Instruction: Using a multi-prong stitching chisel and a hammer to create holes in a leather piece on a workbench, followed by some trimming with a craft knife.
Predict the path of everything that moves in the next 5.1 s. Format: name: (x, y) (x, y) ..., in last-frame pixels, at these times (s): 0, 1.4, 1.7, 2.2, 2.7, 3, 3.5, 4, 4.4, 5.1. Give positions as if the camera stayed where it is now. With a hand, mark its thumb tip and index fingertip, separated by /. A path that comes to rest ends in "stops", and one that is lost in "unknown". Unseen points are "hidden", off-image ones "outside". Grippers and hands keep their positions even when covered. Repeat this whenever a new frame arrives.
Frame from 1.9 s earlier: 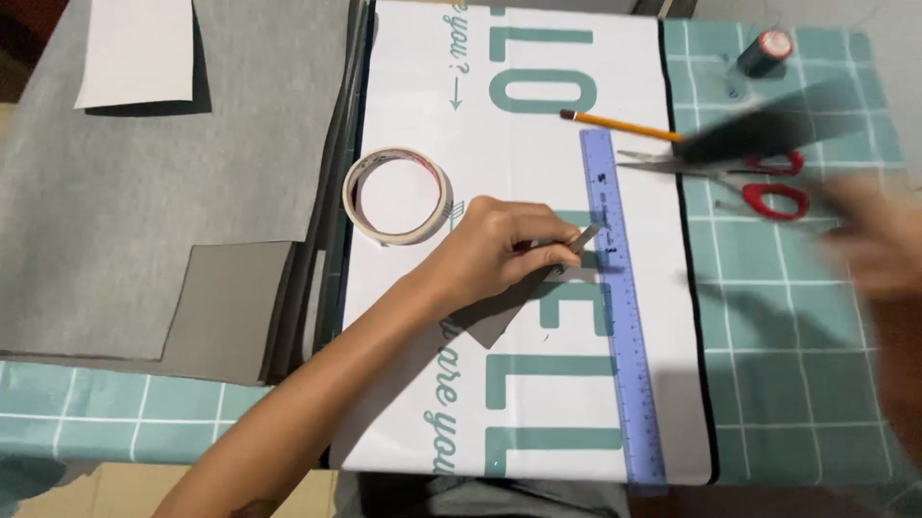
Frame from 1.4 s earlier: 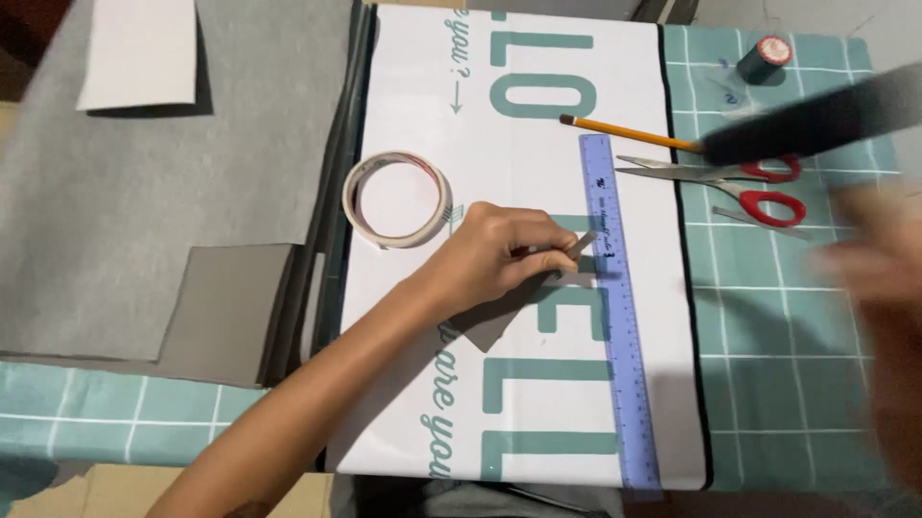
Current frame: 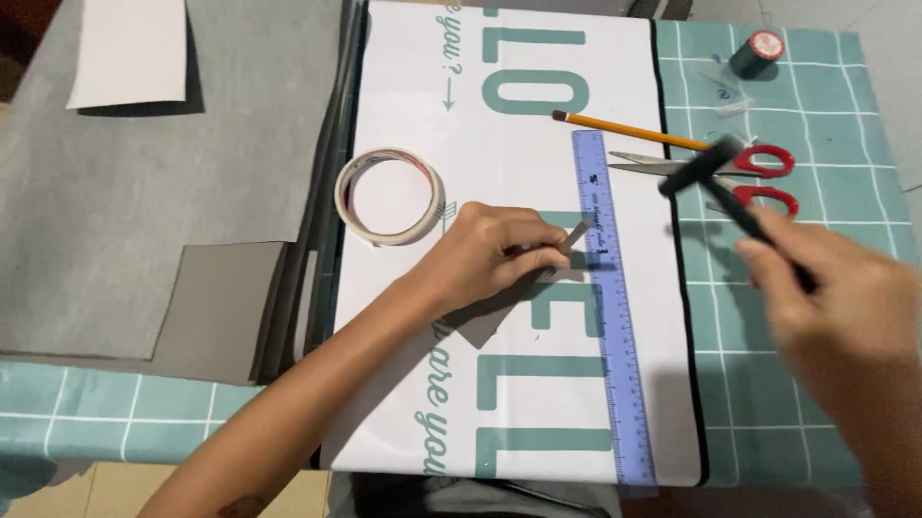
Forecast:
small black hammer: (735, 211) (704, 256) stops
metal multi-prong stitching chisel: (575, 236) (608, 221) (614, 220) (603, 230) (755, 192) (764, 207) (772, 214) (770, 213) (733, 199) (611, 248)
small grey leather piece: (487, 309) (512, 263) (514, 263) (509, 267) (521, 254) (569, 277) (559, 247) (562, 259) (510, 311) (503, 287)
left hand: (566, 262)/(566, 250) (539, 223)/(541, 234) (545, 223)/(545, 237) (546, 224)/(564, 227) (554, 226)/(566, 217) (585, 264)/(574, 272) (538, 318)/(559, 346) (555, 318)/(553, 331) (545, 300)/(555, 204) (520, 349)/(533, 317)
right hand: (756, 244)/(753, 203) (578, 219)/(591, 201) (579, 219)/(585, 211) (571, 220)/(575, 217) (712, 179)/(728, 167) (722, 187)/(740, 177) (740, 186)/(756, 180) (742, 188)/(756, 182) (684, 192)/(698, 178) (583, 253)/(604, 243)

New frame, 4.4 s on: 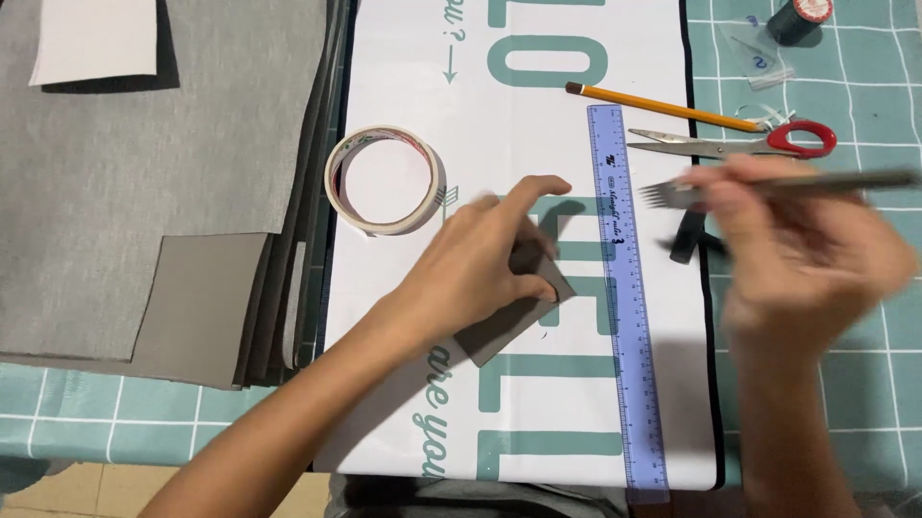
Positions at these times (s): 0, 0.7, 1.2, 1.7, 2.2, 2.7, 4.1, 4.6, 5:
small black hammer: (717, 248) (717, 248) (717, 248) (717, 248) (717, 248) (717, 248) (678, 271) (702, 250) (906, 200)
metal multi-prong stitching chisel: (771, 187) (625, 240) (615, 246) (610, 247) (596, 258) (583, 253) stops
small grey leather piece: (511, 309) (506, 285) (500, 309) stops
left hand: (551, 296)/(563, 190) (523, 349)/(537, 314) (549, 365)/(536, 328) (544, 358)/(533, 330) (540, 353)/(532, 330) (534, 345)/(531, 318) (577, 270)/(591, 250) (577, 273)/(586, 250) (573, 275)/(582, 251)
right hand: (713, 178)/(729, 162) (593, 245)/(618, 234) (581, 249)/(608, 243) (573, 248)/(600, 241) (565, 259)/(589, 255) (560, 261)/(570, 257) (705, 278)/(691, 265) (735, 275)/(762, 285) (836, 261)/(837, 278)

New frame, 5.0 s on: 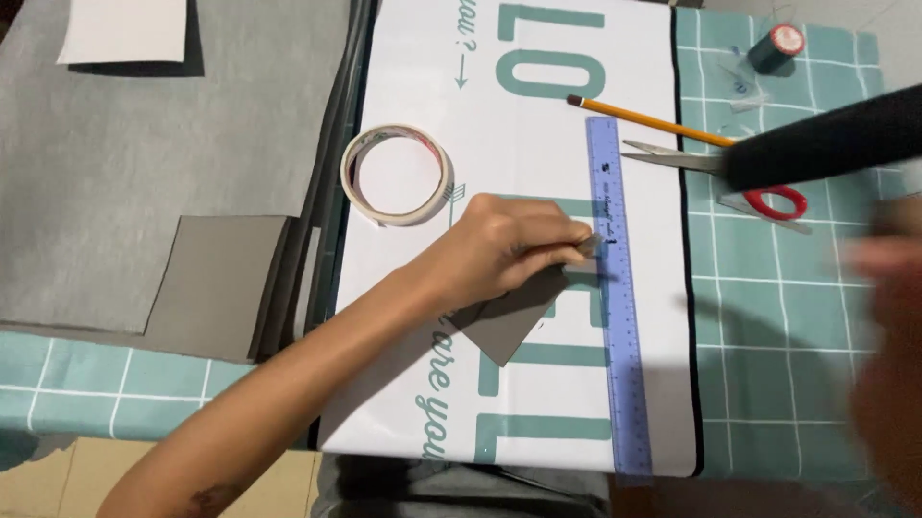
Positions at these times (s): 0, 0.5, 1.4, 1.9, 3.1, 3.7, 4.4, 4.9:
small black hammer: (872, 209) (829, 229) (816, 227) (775, 223) (741, 285) stops
metal multi-prong stitching chisel: (588, 246) (589, 247) (594, 244) (587, 247) (524, 170) (528, 190) (525, 194) (526, 197)
small grey leather piece: (504, 312) (504, 312) (504, 312) (504, 312) (558, 247) (544, 261) (536, 264) (560, 245)
left hand: (584, 264)/(592, 244) (584, 262)/(596, 240) (584, 265)/(596, 244) (586, 265)/(597, 247) (505, 161)/(523, 151) (513, 176)/(527, 169) (512, 179)/(524, 175) (512, 182)/(527, 179)
right hand: (813, 264)/(813, 280) (768, 267)/(777, 282) (733, 267)/(734, 274) (762, 267)/(767, 256) (560, 252)/(595, 150) (557, 236)/(568, 205) (553, 239)/(563, 212) (554, 240)/(565, 218)

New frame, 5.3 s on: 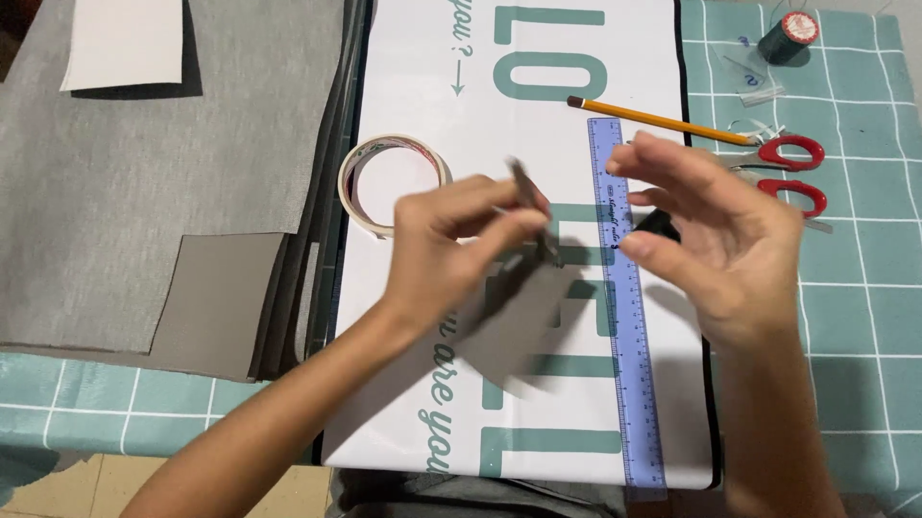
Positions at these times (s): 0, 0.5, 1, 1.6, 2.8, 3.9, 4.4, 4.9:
metal multi-prong stitching chisel: (533, 209) (534, 257) hidden hidden (571, 256) (563, 327) (659, 325) (633, 233)
small grey leather piece: (521, 317) (512, 319) (494, 285) (486, 294) (494, 274) (514, 308) (510, 310) (533, 287)
left hand: (538, 219)/(545, 204) (511, 263)/(505, 255) (536, 357)/(524, 310) (523, 355)/(518, 311) (538, 271)/(540, 232) (537, 270)/(543, 241) (534, 270)/(538, 265) (523, 292)/(517, 290)
right hand: (615, 243)/(629, 152) (540, 257)/(543, 251) (567, 250)/(558, 286) (559, 267)/(549, 296) (585, 263)/(594, 268) (537, 313)/(547, 294) (615, 292)/(594, 276) (599, 234)/(609, 239)

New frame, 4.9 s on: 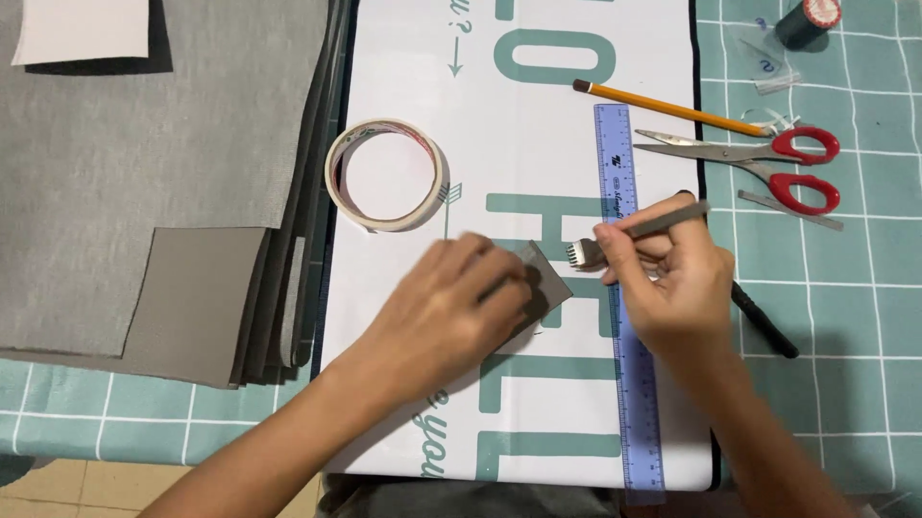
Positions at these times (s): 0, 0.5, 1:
metal multi-prong stitching chisel: (638, 232) (613, 242) (605, 239)
left hand: (520, 293)/(514, 291) (513, 318)/(530, 299) (507, 316)/(532, 294)
right hand: (602, 233)/(612, 237) (593, 231)/(582, 250) (586, 228)/(576, 248)

